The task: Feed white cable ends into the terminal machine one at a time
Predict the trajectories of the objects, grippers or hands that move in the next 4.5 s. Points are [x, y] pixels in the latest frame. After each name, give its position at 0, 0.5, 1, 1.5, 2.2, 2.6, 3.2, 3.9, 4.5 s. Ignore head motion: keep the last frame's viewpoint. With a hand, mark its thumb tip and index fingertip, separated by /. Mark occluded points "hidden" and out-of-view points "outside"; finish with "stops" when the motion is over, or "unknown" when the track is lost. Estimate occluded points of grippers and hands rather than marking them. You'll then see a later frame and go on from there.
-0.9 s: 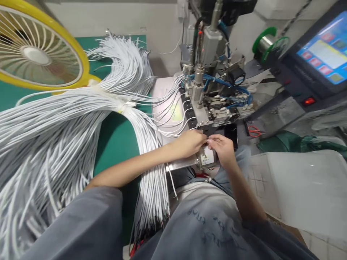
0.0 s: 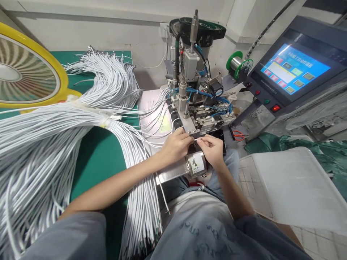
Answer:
white cable: [195, 140] [196, 142] [195, 143] [195, 144] [195, 145] [194, 144] [194, 145] [192, 145] [189, 145]
left hand: [191, 140]/[192, 143] [190, 142]/[192, 144] [189, 146]/[192, 147] [186, 147]/[193, 146] [187, 147]/[193, 147] [187, 147]/[194, 146] [189, 148]/[193, 146] [183, 148]/[183, 152] [180, 147]/[180, 151]
right hand: [197, 139]/[195, 143] [198, 143]/[197, 144] [198, 142]/[196, 142] [197, 143]/[196, 145] [196, 144]/[197, 145] [196, 143]/[197, 145] [195, 141]/[196, 143] [195, 142]/[198, 146] [202, 141]/[203, 146]

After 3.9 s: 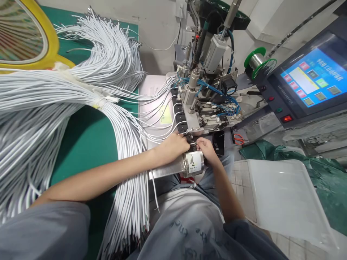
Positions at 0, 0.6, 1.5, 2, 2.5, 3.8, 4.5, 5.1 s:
white cable: [192, 143] [189, 143] [161, 139] stops
white cable: [155, 189] [155, 189] [204, 150] [203, 146] [200, 146] [198, 142] stops
left hand: [182, 145]/[181, 149] [180, 143]/[179, 147] [198, 149]/[200, 147] [200, 147]/[200, 150] [195, 146]/[194, 148] [188, 145]/[188, 149] [186, 145]/[190, 146] [186, 146]/[190, 145]
right hand: [195, 141]/[197, 145] [204, 140]/[203, 146] [202, 150]/[203, 147] [204, 145]/[201, 144] [202, 146]/[200, 149] [202, 142]/[199, 142] [197, 142]/[197, 144] [195, 140]/[197, 143]

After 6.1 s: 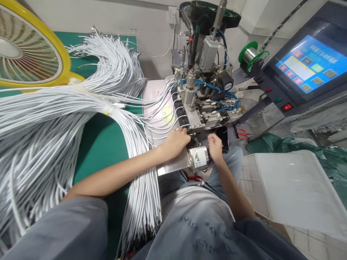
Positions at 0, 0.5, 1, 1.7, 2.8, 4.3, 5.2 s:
white cable: [191, 136] [155, 140] [156, 147] [165, 141] stops
white cable: hidden [161, 174] [170, 174] [206, 142] [203, 142] [198, 139] [198, 140]
left hand: [182, 138]/[182, 142] [180, 136]/[181, 139] [191, 139]/[189, 141] [206, 143]/[207, 147] [202, 142]/[200, 146] [191, 142]/[192, 144] [192, 142]/[196, 141]
right hand: [208, 135]/[208, 142] [158, 179]/[155, 175] [168, 182]/[169, 173] [210, 141]/[206, 140] [206, 142]/[202, 143] [204, 137]/[201, 138] [201, 138]/[201, 140]

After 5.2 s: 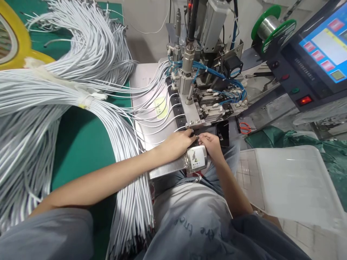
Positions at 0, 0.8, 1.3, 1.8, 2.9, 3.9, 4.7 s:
white cable: [196, 137] [195, 135] [193, 139] [149, 138] [157, 136] stops
white cable: hidden hidden hidden [147, 194] [200, 147] [202, 141] [197, 137]
left hand: [188, 141]/[194, 139] [187, 141]/[193, 139] [179, 143]/[178, 148] [173, 135]/[175, 137] [200, 146]/[201, 146] [199, 143]/[198, 145] [187, 140]/[195, 138]
right hand: [199, 136]/[199, 138] [196, 134]/[198, 138] [207, 131]/[207, 138] [151, 189]/[156, 199] [199, 146]/[203, 140] [204, 138]/[201, 138] [198, 136]/[197, 138]

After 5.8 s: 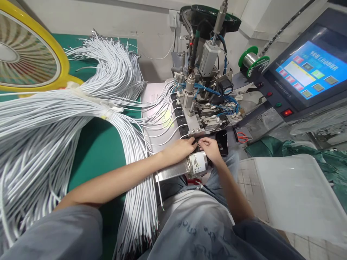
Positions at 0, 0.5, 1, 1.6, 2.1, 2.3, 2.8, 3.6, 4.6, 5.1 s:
white cable: [197, 143] [195, 145] [193, 147] [152, 155] [162, 146] stops
white cable: [160, 191] [160, 191] [160, 191] [167, 182] [201, 146] [200, 143] [200, 143] [201, 142] [198, 143] [198, 143]
left hand: [189, 147]/[196, 144] [187, 148]/[187, 150] [184, 148]/[184, 151] [184, 148]/[185, 150] [196, 147]/[198, 149] [197, 143]/[199, 147] [198, 144]/[199, 147] [197, 142]/[199, 145] [190, 146]/[195, 146] [189, 145]/[195, 146]
right hand: [197, 141]/[199, 143] [197, 141]/[200, 146] [213, 144]/[212, 150] [174, 190]/[175, 198] [200, 146]/[203, 142] [201, 143]/[202, 143] [204, 141]/[199, 142] [203, 142]/[200, 143] stops

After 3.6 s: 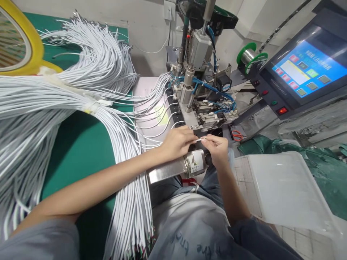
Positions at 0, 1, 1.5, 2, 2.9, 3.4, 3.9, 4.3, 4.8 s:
white cable: [200, 139] [195, 141] [195, 141] [195, 141] [193, 142] [192, 142] [192, 142] [141, 136] [151, 141]
left hand: [195, 140]/[197, 143] [187, 144]/[192, 144] [186, 143]/[193, 144] [188, 144]/[193, 144] [183, 145]/[182, 149] [181, 146]/[180, 151] [180, 146]/[179, 150] [176, 133]/[173, 135] [190, 133]/[185, 138]
right hand: [201, 139]/[198, 141] [197, 140]/[196, 142] [198, 140]/[196, 143] [197, 141]/[197, 143] [195, 139]/[198, 144] [196, 139]/[199, 145] [208, 139]/[206, 145] [152, 164]/[147, 161] [144, 152]/[144, 156]

